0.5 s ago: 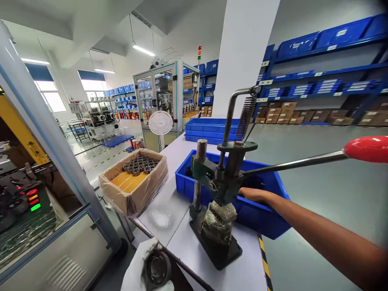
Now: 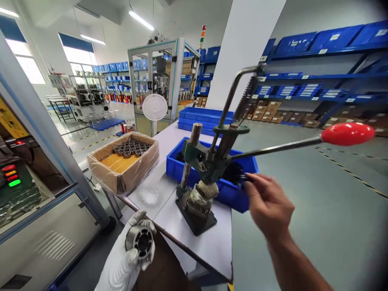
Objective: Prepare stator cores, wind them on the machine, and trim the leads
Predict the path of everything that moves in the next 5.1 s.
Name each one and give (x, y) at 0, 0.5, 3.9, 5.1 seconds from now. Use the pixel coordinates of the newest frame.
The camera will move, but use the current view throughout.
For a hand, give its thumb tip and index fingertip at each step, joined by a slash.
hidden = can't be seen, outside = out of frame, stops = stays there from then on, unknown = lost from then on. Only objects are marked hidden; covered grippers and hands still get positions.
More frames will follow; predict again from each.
cylindrical metal stator core: (139, 241) (140, 253) hidden (199, 194)
black plastic insulating end cap: (241, 179) (152, 254) hidden hidden
press lever with red knob: (303, 143) (303, 143) (303, 143) (248, 191)
left hand: (134, 248)/(142, 212) (164, 269)/(145, 224) unknown
right hand: (243, 181)/(240, 173) (163, 266)/(152, 239) (217, 181)/(212, 175) (230, 196)/(237, 207)

